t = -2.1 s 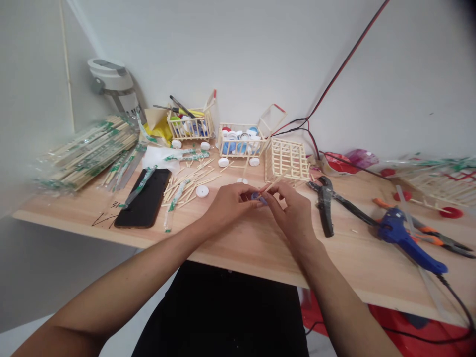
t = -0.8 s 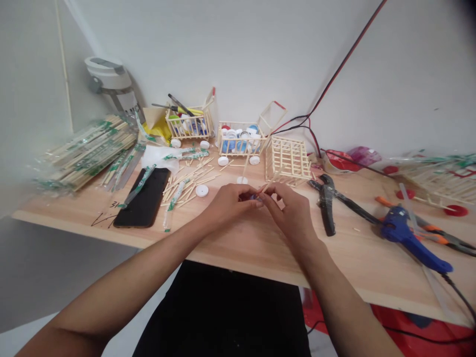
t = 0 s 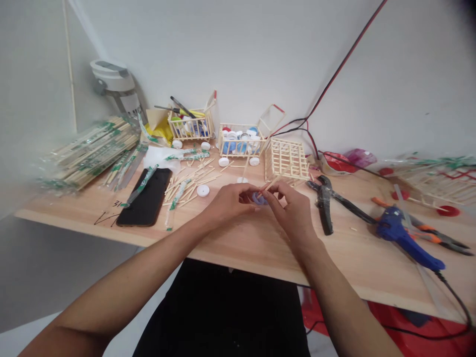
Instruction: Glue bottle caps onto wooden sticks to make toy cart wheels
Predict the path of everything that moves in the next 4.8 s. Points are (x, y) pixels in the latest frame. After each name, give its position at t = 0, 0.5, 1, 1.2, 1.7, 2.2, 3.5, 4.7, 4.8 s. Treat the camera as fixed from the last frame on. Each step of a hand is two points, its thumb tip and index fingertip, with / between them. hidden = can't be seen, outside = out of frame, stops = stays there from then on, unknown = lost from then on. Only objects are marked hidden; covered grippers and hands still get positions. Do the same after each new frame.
blue bottle cap on a wooden stick: (259, 198) (258, 197) (258, 196) (259, 196) (260, 195) (271, 180) (266, 184) stops
left hand: (260, 208)/(265, 196) (260, 209)/(263, 195) (262, 208)/(264, 193) (262, 208)/(263, 194) (266, 209)/(265, 192) (278, 193)/(276, 175) (271, 194)/(272, 182) stops
right hand: (265, 192)/(265, 196) (266, 192)/(265, 196) (267, 191)/(266, 196) (266, 192)/(266, 196) (268, 191)/(267, 195) (280, 172)/(278, 179) (275, 178)/(273, 184) stops

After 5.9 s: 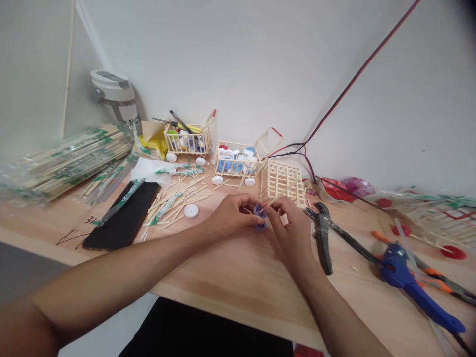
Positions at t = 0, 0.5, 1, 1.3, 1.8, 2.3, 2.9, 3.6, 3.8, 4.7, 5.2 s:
blue bottle cap on a wooden stick: (260, 211) (260, 209) (259, 210) (260, 211) (260, 210) (260, 210) (261, 211) (264, 210) (263, 211) (292, 206) (277, 212)
left hand: (266, 223)/(266, 210) (266, 223)/(265, 208) (265, 223)/(265, 208) (266, 223)/(266, 208) (266, 222)/(266, 208) (265, 223)/(265, 208) (266, 224)/(266, 209) (266, 212)/(268, 201) (266, 212)/(269, 204) (267, 218)/(270, 203) (274, 219)/(268, 211)
right hand: (268, 206)/(268, 214) (270, 204)/(266, 201) (269, 205)/(268, 212) (269, 205)/(268, 212) (267, 206)/(267, 214) (268, 206)/(269, 213) (268, 206)/(269, 215) (271, 205)/(270, 212) (270, 206)/(269, 213) (299, 194)/(296, 203) (284, 200)/(281, 207)

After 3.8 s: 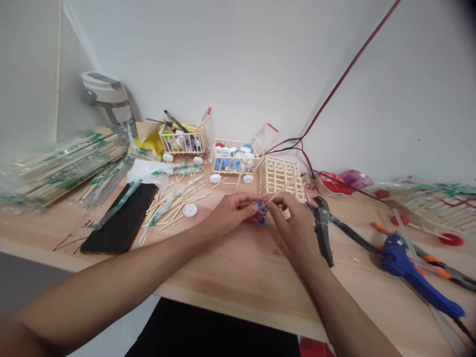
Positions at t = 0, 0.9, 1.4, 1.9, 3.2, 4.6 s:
blue bottle cap on a wooden stick: (262, 207) (290, 200) (276, 206) (272, 209) (263, 206) (261, 208)
left hand: (265, 208)/(268, 200) (266, 214)/(268, 199) (273, 214)/(267, 206) (273, 214)/(264, 209) (260, 200)/(266, 213) (258, 201)/(263, 212)
right hand: (269, 202)/(268, 209) (297, 187)/(294, 197) (282, 194)/(279, 202) (276, 198)/(277, 208) (270, 202)/(271, 208) (268, 204)/(269, 210)

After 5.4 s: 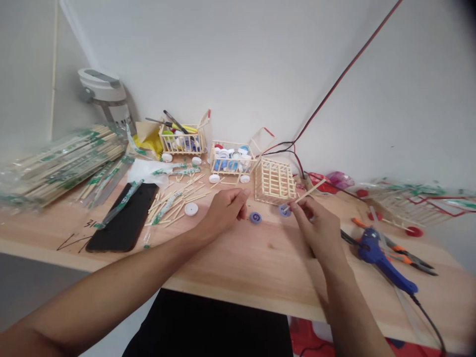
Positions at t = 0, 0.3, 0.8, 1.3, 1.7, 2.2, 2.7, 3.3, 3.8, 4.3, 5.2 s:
blue bottle cap on a wooden stick: (285, 210) (282, 211) (282, 212) (283, 212) (285, 212) (285, 214) (284, 215) (264, 215) (263, 214) (274, 212) (274, 213)
left hand: (250, 190)/(245, 214) (252, 192)/(246, 214) (254, 196)/(248, 214) (254, 208)/(255, 211) (256, 212)/(258, 212) (257, 213)/(258, 214) (259, 214)/(259, 211) (263, 209)/(265, 214) (263, 213)/(268, 215) (258, 206)/(258, 214) (233, 205)/(232, 198)
right hand: (291, 204)/(290, 209) (290, 209)/(286, 210) (292, 210)/(288, 211) (294, 208)/(291, 210) (297, 205)/(294, 211) (295, 207)/(292, 213) (295, 206)/(294, 213) (276, 210)/(273, 213) (275, 210)/(273, 214) (284, 207)/(282, 212) (290, 208)/(286, 209)

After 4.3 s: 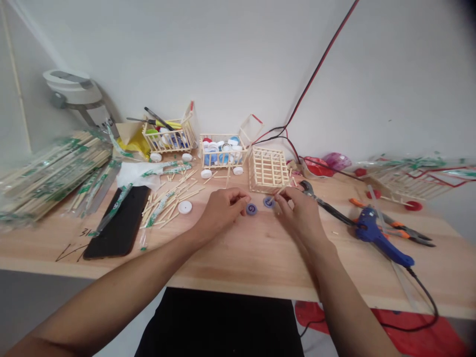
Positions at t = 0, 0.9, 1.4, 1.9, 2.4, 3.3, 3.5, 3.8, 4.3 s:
white bottle cap on a wooden stick: hidden (226, 193) (243, 192) (255, 208) (250, 220) (252, 234) (258, 233) (258, 233) (267, 227)
white bottle cap: (184, 206) (184, 206) (184, 206) (184, 206) (184, 206) (184, 206) (187, 207) (188, 206) (191, 199)
left hand: (249, 199)/(250, 207) (226, 199)/(225, 192) (243, 198)/(246, 188) (260, 216)/(260, 206) (255, 229)/(258, 219) (252, 242)/(255, 228) (196, 216)/(196, 196) (186, 218)/(186, 208) (194, 209)/(193, 200)
right hand: (278, 196)/(276, 201) (283, 197)/(280, 198) (292, 198)/(285, 204) (262, 207)/(254, 207) (260, 225)/(255, 218) (258, 234)/(259, 239) (265, 233)/(265, 239) (263, 235)/(263, 238) (349, 247)/(344, 235)

